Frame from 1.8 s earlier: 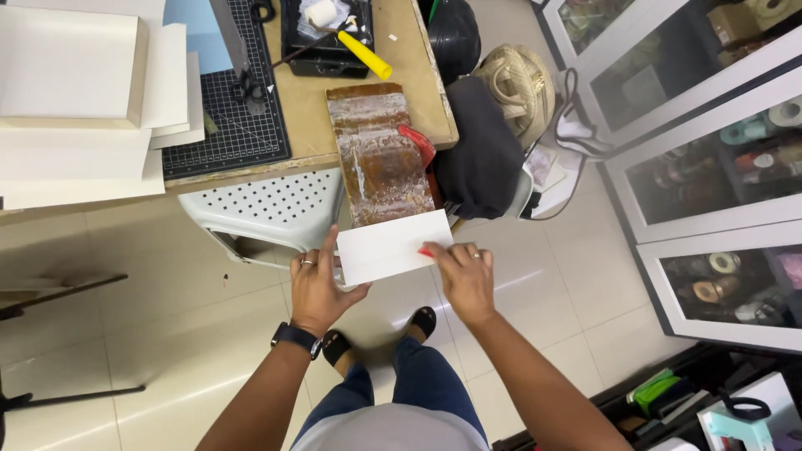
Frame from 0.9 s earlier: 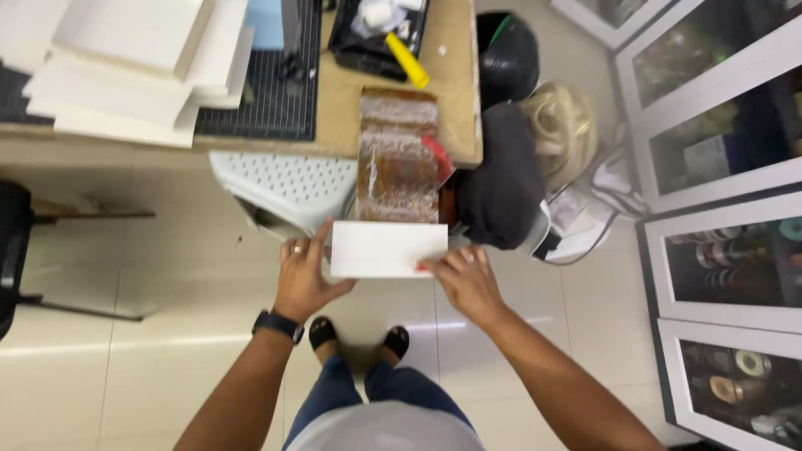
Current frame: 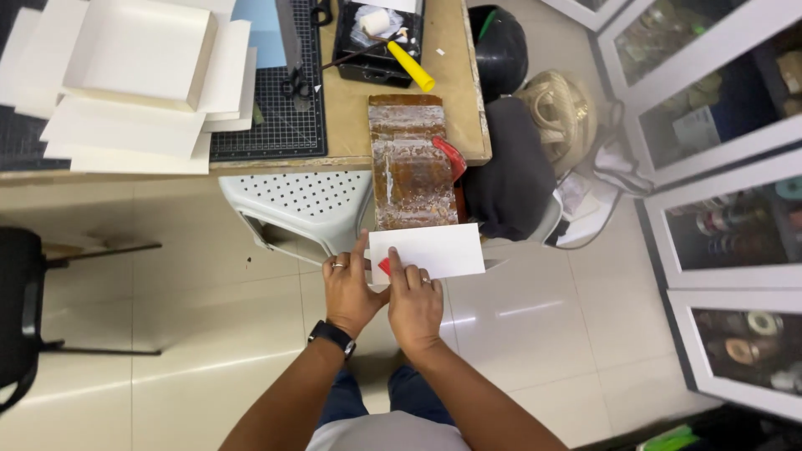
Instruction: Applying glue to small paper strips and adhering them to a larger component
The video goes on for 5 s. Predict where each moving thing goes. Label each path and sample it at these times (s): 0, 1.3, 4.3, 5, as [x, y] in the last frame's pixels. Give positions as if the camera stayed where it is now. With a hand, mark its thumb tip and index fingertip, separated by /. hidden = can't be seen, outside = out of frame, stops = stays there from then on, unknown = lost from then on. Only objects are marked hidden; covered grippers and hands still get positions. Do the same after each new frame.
white cardboard box with paper flaps: [427, 253] [429, 250] outside outside
white cardboard box with paper flaps: [138, 53] [138, 53] [89, 36] [167, 360]
red plastic squeegee: [386, 266] [480, 249] hidden [418, 171]
left hand: [395, 285]/[363, 234] [392, 285]/[370, 228] outside [224, 406]/[245, 336]
right hand: [407, 280]/[404, 253] [472, 270]/[476, 248] [102, 99]/[90, 73] [220, 359]/[214, 344]

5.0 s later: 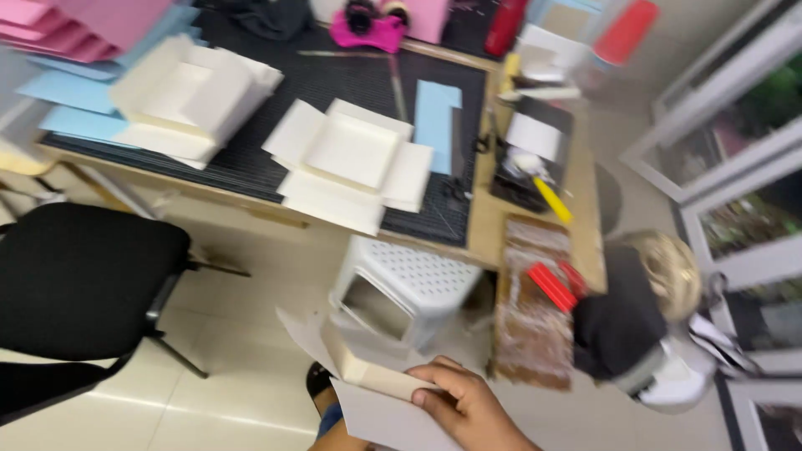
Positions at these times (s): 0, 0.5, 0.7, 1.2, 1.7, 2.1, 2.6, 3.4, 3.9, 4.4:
white cardboard box with paper flaps: [373, 382] [518, 376] [525, 367] [517, 369] [510, 371] [525, 372] [543, 376] [539, 392] [534, 396] [529, 393]
glue roller with yellow handle: [544, 188] [544, 188] [544, 188] [529, 171] [548, 143] [541, 144] [527, 133] [569, 361] [569, 378] [556, 373]
left hand: [417, 438]/[416, 381] [553, 398]/[523, 387] [556, 362]/[552, 363] unknown
right hand: [414, 394]/[403, 379] [536, 373]/[524, 358] [545, 366]/[531, 364] [527, 188]/[540, 174] [560, 151]/[554, 142] [552, 146]/[548, 139] [539, 139]/[533, 128] [600, 366]/[581, 358] [600, 388]/[585, 381] [585, 384]/[568, 376]

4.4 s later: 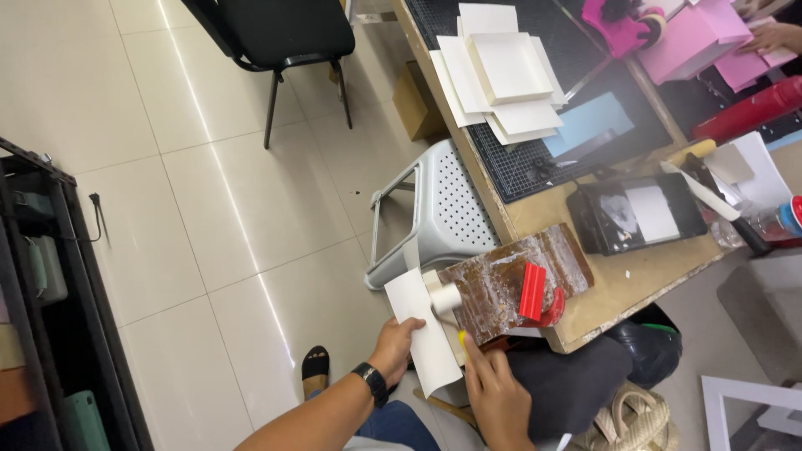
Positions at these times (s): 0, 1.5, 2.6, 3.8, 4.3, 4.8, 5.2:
glue roller with yellow handle: [461, 335] [473, 374] [455, 337] [497, 400] [493, 404] [481, 289] [628, 226]
left hand: [421, 323]/[422, 318] [418, 323]/[416, 316] [417, 323]/[416, 315] [417, 321]/[415, 316] [418, 322]/[416, 317] [419, 322]/[419, 314] [431, 337]/[425, 324]
right hand: [471, 363]/[469, 335] [485, 404]/[483, 379] [464, 367]/[462, 343] [506, 430]/[507, 407] [504, 436]/[502, 407] [479, 311]/[486, 286] [622, 232]/[630, 224]

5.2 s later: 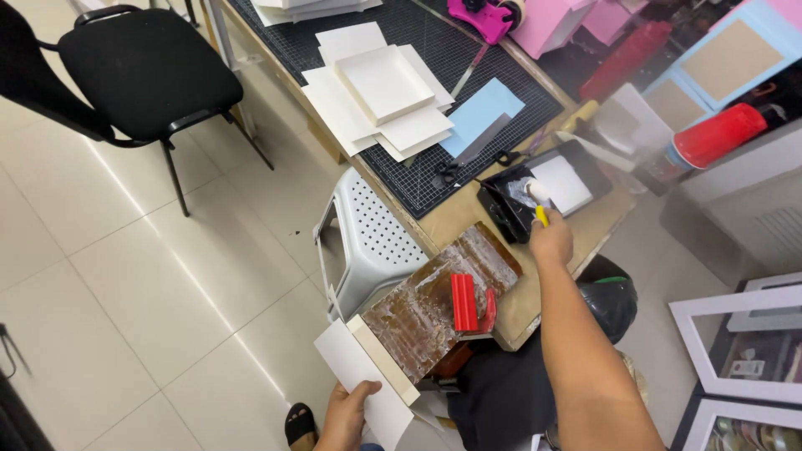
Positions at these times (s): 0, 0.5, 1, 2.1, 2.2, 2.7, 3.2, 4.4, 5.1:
white cardboard box with paper flaps: [371, 376] [379, 361] [382, 340] [399, 341] [397, 342] stops
red plastic squeegee: [464, 302] [457, 291] [468, 323] [370, 383] [373, 386] [409, 387] [423, 398] [402, 371] [392, 355]
left hand: [376, 385]/[370, 371] [398, 402]/[388, 354] [387, 365]/[418, 333] [343, 357]/[391, 354] [344, 357]/[393, 357] [355, 360]/[396, 337] [359, 348]/[397, 330] [353, 345]/[375, 272] [355, 341]/[379, 275]
right hand: [538, 219]/[544, 209] [449, 301]/[470, 290] [466, 330]/[471, 314] [400, 362]/[367, 381] [394, 369]/[384, 373] [396, 408]/[426, 390] [410, 420]/[438, 400] [389, 393]/[414, 374] [378, 378]/[401, 358]

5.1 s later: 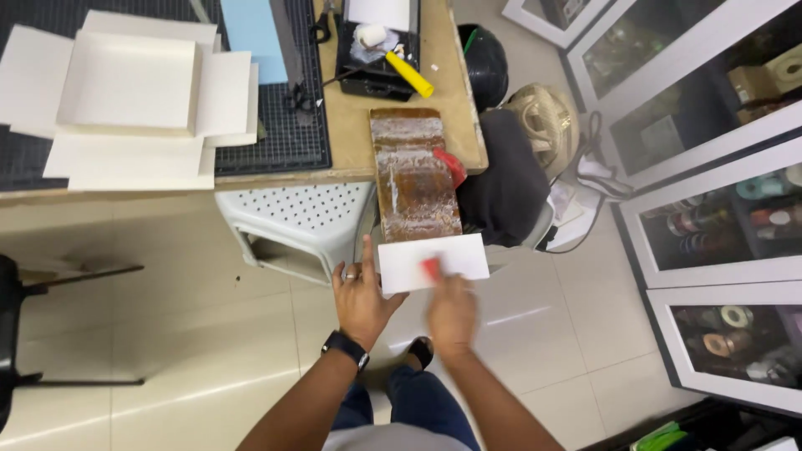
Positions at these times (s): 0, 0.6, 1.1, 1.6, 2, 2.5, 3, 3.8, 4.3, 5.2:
red plastic squeegee: [431, 269] [402, 274] [447, 266] [459, 267] [447, 267] [399, 276] [451, 266] [475, 268] [455, 266] [461, 270]
left hand: [403, 293]/[363, 240] [401, 296]/[367, 238] [402, 296]/[366, 239] [403, 294]/[369, 238] [404, 293]/[370, 237] [403, 297]/[370, 239] [404, 294]/[371, 237] [419, 286]/[427, 278] stops
right hand: [441, 291]/[438, 263] [412, 297]/[406, 266] [455, 290]/[453, 259] [464, 288]/[463, 258] [453, 287]/[457, 271] [411, 296]/[406, 265] [460, 288]/[452, 259] [478, 284]/[482, 261] [464, 285]/[458, 261] [472, 284]/[464, 263]

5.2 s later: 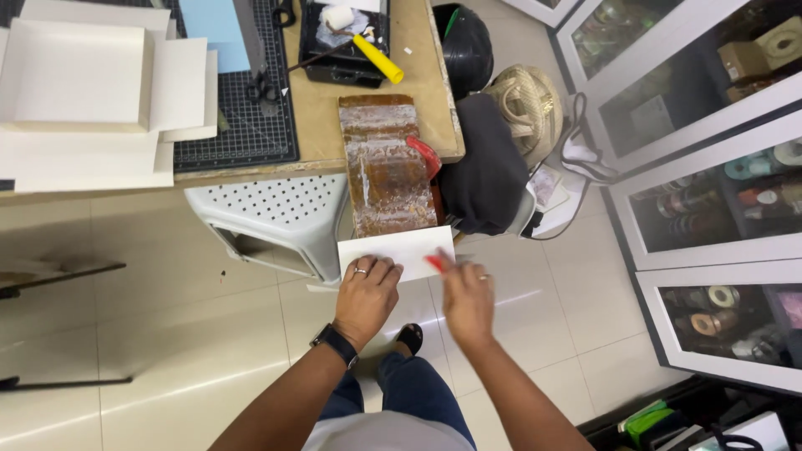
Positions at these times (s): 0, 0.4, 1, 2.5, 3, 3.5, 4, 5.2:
red plastic squeegee: [435, 262] [430, 264] [436, 259] [428, 252] [365, 263] [369, 269] [362, 276] [382, 262]
left hand: [394, 280]/[401, 267] [392, 284]/[400, 270] [396, 282]/[400, 269] [381, 285]/[377, 270] [377, 290]/[343, 255] [385, 290]/[334, 244] [370, 301]/[334, 242] [374, 292]/[321, 241]
right hand: [446, 276]/[438, 255] [445, 277]/[434, 257] [449, 268]/[437, 256] [444, 256]/[428, 245] [379, 268]/[360, 255] [384, 272]/[369, 263] [378, 278]/[367, 273] [396, 265]/[383, 257]

